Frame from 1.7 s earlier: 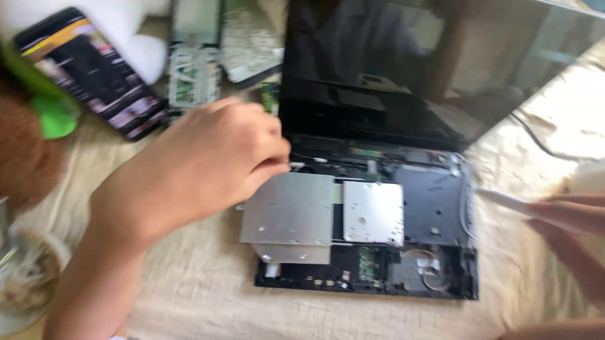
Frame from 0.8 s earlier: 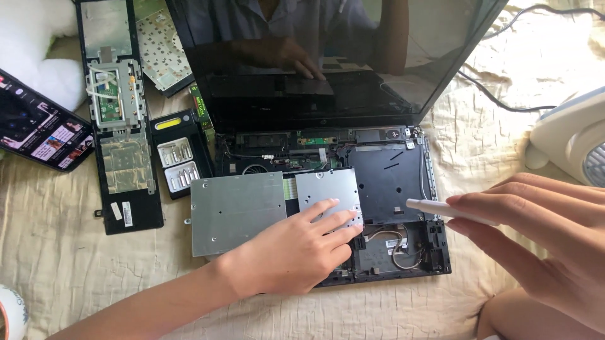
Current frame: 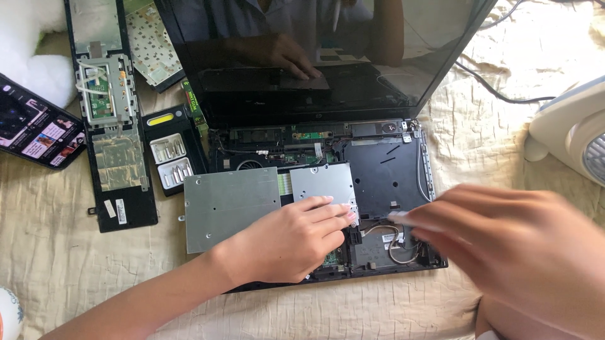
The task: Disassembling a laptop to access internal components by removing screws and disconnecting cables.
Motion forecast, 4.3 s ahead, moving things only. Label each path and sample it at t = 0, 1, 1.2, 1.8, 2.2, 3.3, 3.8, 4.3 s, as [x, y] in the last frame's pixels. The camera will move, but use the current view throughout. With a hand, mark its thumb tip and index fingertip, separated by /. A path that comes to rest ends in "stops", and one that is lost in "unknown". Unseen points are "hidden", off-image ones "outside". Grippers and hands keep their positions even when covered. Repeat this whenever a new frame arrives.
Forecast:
white pen-style screwdriver: [408, 220] hidden hidden [416, 215] [373, 234] [383, 193] [384, 185] [374, 183]
left hand: [323, 247]/[335, 233] [323, 251]/[334, 238] [323, 250]/[335, 235] [324, 252]/[339, 235] [327, 245]/[339, 234] [317, 197]/[318, 204] stops
right hand: [432, 244]/[407, 221] [369, 244]/[375, 244] [376, 241]/[380, 246] [419, 225]/[420, 220] [381, 239]/[383, 226] [407, 209]/[413, 199] [414, 200]/[415, 184] [388, 200]/[389, 173]

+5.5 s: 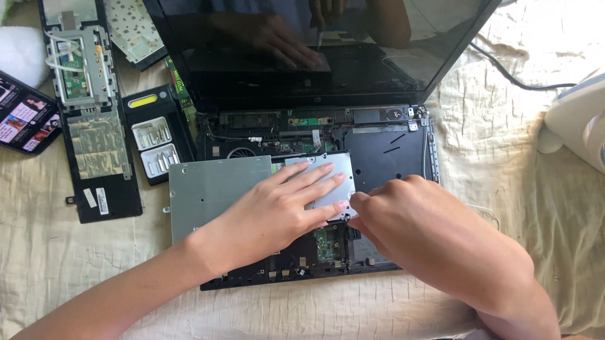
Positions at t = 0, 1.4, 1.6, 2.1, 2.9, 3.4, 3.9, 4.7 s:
white pen-style screwdriver: hidden hidden hidden hidden [393, 225] [391, 228] [389, 232] [384, 237]
left hand: [320, 221]/[340, 205] [326, 217]/[328, 198] [315, 218]/[338, 204] [317, 217]/[339, 202] [313, 235]/[339, 204] [314, 235]/[340, 203] [317, 234]/[338, 203] [311, 231]/[337, 205]
right hand: [362, 219]/[377, 225] [366, 244]/[336, 202] [387, 250]/[339, 215] [372, 240]/[350, 212] [353, 225]/[353, 206] [365, 230]/[351, 211] [346, 235]/[349, 206] [360, 228]/[363, 217]

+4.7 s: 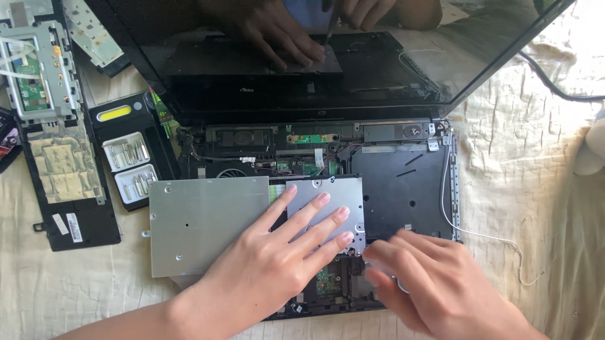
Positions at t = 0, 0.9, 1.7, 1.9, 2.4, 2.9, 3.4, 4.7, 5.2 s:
white pen-style screwdriver: [401, 285] hidden [358, 178] [356, 180] [352, 175] hidden hidden [312, 183] [334, 176]
right hand: [371, 268]/[376, 258] [385, 281]/[365, 254] [339, 178]/[336, 164] [339, 183]/[331, 164] [333, 186]/[328, 162] [334, 186]/[331, 163] [336, 201]/[319, 181] [324, 198]/[312, 172] [317, 177]/[334, 151]

